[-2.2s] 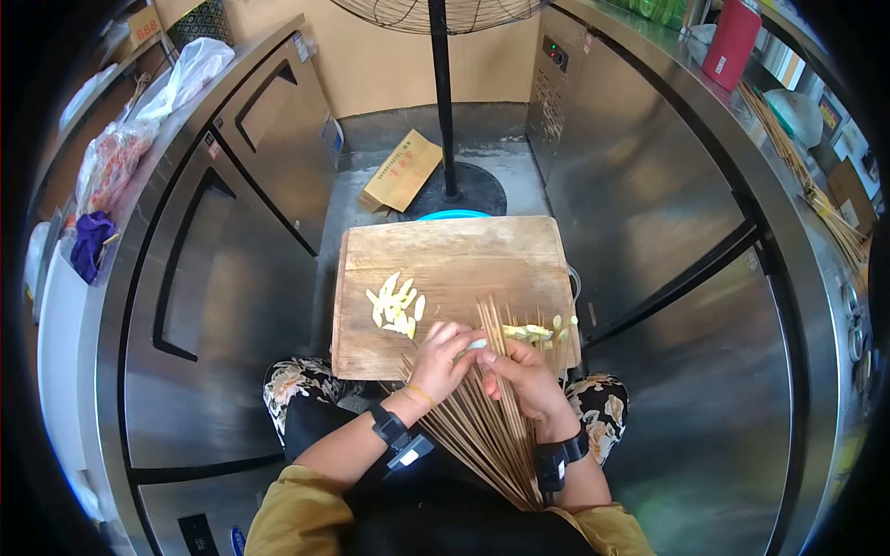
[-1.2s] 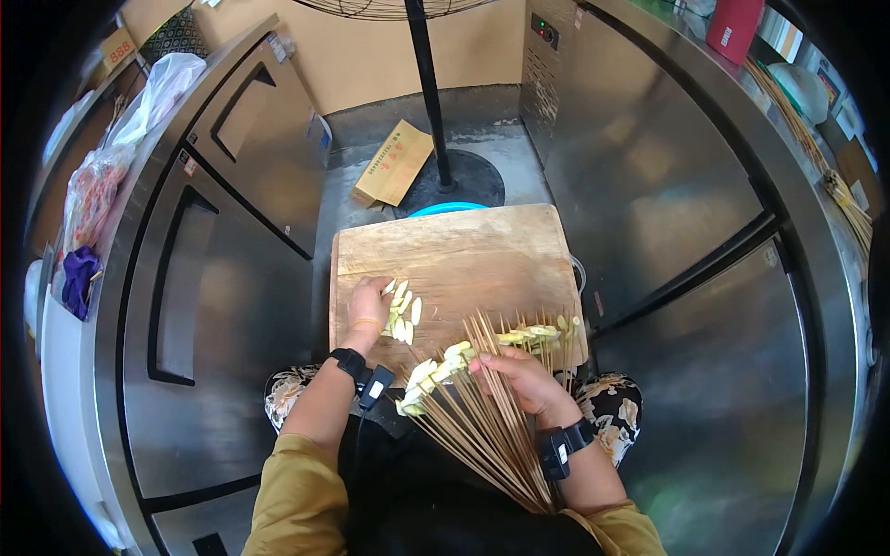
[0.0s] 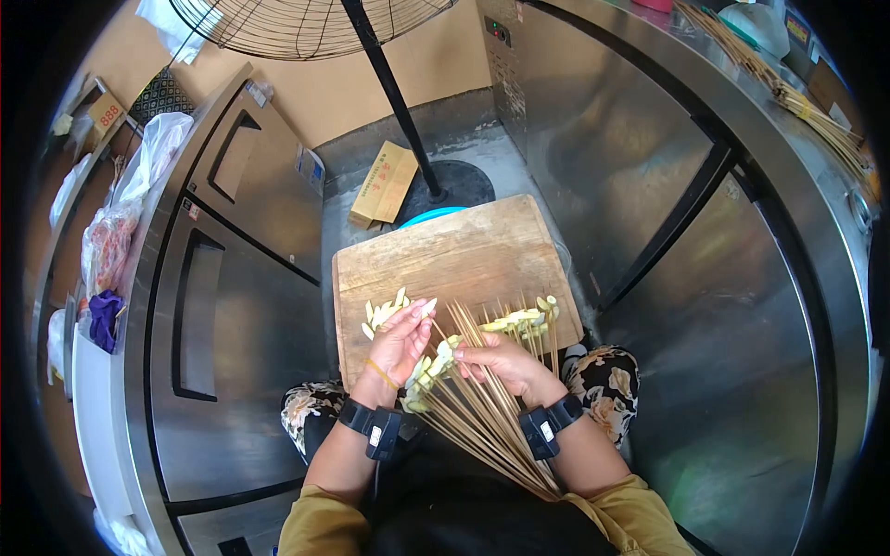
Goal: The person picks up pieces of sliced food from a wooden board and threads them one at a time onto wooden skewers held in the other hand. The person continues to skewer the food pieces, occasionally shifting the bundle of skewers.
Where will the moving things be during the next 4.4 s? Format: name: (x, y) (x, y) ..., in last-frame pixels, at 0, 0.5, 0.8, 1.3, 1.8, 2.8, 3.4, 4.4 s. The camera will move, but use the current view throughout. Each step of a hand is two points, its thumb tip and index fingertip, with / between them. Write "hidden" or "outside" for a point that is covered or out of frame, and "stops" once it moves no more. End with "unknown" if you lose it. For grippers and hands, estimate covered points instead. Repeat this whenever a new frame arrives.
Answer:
pale vegetable slice: (428, 306) (428, 310) (434, 317) (459, 344) hidden hidden hidden hidden
pale vegetable slice: hidden hidden hidden hidden (408, 308) (416, 307) (421, 313) (455, 346)
left hand: (416, 313)/(422, 301) (416, 314)/(421, 305) (427, 323)/(432, 313) (450, 349)/(451, 343) (411, 317)/(405, 306) (406, 313)/(411, 300) (413, 318)/(417, 306) (446, 355)/(449, 344)

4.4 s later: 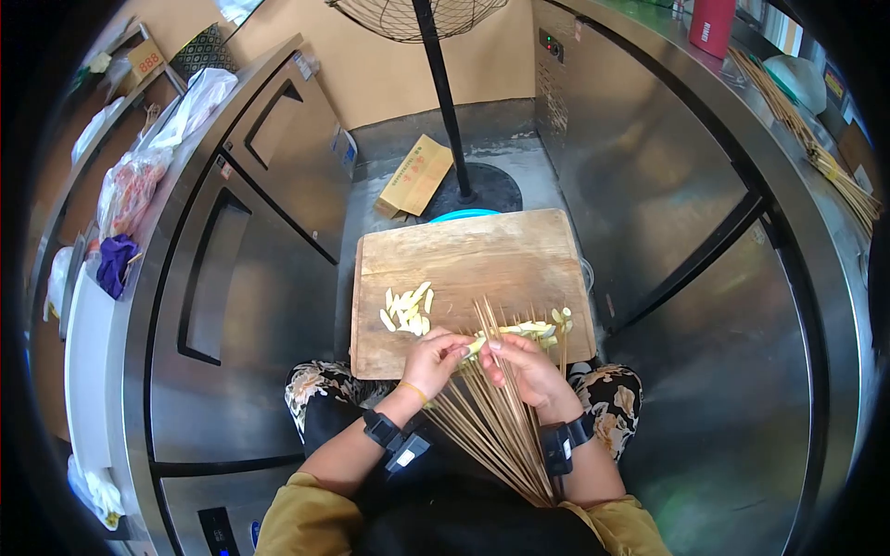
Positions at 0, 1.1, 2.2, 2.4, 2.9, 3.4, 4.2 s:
pale vegetable slice: hidden (435, 299) (444, 310) (455, 322) (473, 344) hidden hidden
pale vegetable slice: hidden hidden hidden hidden (389, 322) (388, 322) (429, 312)
left hand: (466, 352)/(470, 342) (432, 308)/(432, 303) (443, 323)/(446, 308) (452, 333)/(456, 319) (464, 357)/(464, 352) (388, 318)/(370, 320) (424, 320)/(428, 308)
right hand: (492, 344)/(486, 351) (476, 352)/(476, 355) (471, 361)/(476, 362) (472, 360)/(476, 360) (485, 351)/(484, 351) (473, 355)/(468, 358) (462, 362)/(464, 365)

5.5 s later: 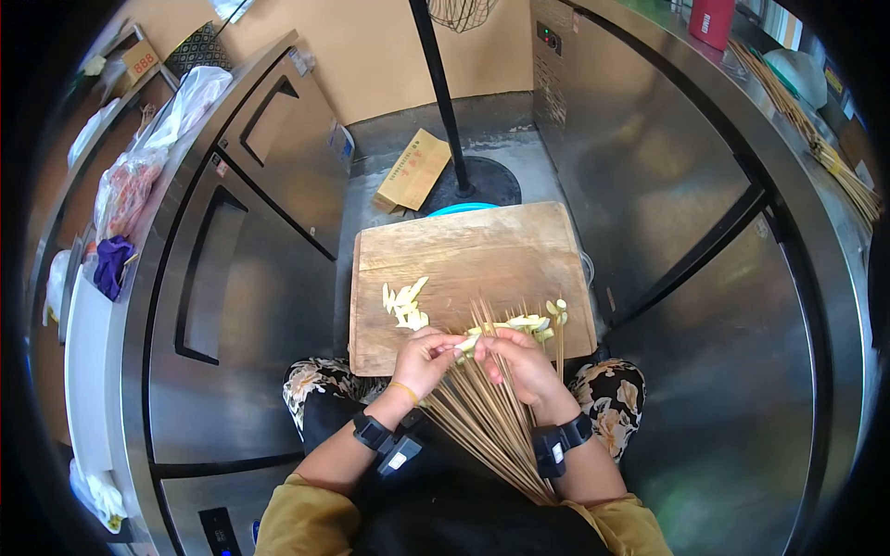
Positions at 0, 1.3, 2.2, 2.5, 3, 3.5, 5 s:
pale vegetable slice: hidden (411, 284) (442, 304) (445, 313) (466, 344) hidden hidden
left hand: (459, 351)/(463, 339) (409, 291)/(408, 285) (439, 316)/(440, 300) (442, 323)/(446, 308) (457, 351)/(459, 341) (424, 304)/(426, 293) (434, 301)/(440, 291)
right hand: (486, 339)/(482, 347) (471, 350)/(475, 356) (467, 353)/(472, 358) (469, 354)/(472, 358) (478, 346)/(480, 350) (481, 345)/(478, 353) (474, 352)/(475, 359)

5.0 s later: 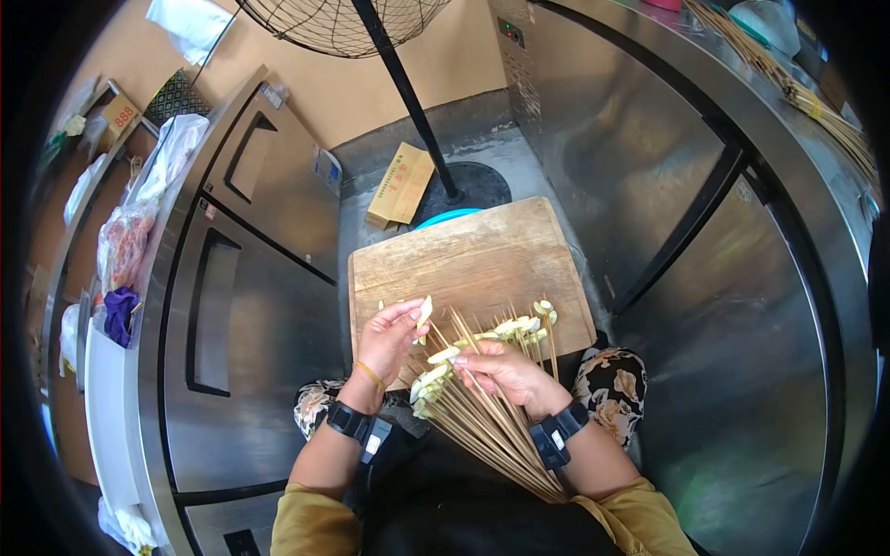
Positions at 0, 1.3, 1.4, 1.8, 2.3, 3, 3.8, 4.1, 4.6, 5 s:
pale vegetable slice: (426, 309) (462, 348) (452, 350) hidden hidden hidden hidden hidden hidden hidden
pale vegetable slice: hidden (372, 310) (372, 310) (378, 306) (381, 300) (431, 306) (461, 347) hidden hidden hidden
left hand: (417, 313)/(422, 303) (454, 357)/(454, 352) (445, 351)/(447, 347) (381, 314)/(372, 315) (384, 308)/(384, 305) (428, 317)/(430, 304) (453, 358)/(457, 346) (419, 323)/(423, 315) (400, 313)/(398, 307) (402, 313)/(402, 306)
right hand: (460, 358)/(462, 365) (488, 336)/(481, 347) (483, 339)/(476, 351) (474, 339)/(470, 350) (469, 346)/(468, 353) (464, 354)/(464, 359) (471, 348)/(469, 348) (484, 339)/(471, 348) (475, 340)/(465, 344) (476, 338)/(479, 345)

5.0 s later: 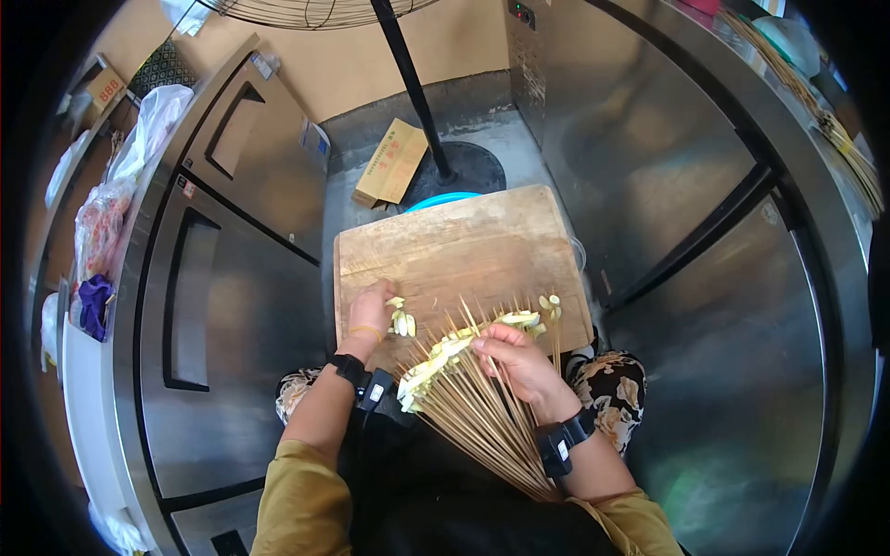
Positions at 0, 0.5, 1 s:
pale vegetable slice: (395, 302) (399, 287) (431, 302)
left hand: (392, 303)/(392, 296) (396, 297)/(395, 286) (427, 315)/(426, 295)
right hand: (476, 339)/(479, 346) (468, 353)/(465, 358) (467, 359)/(462, 362)

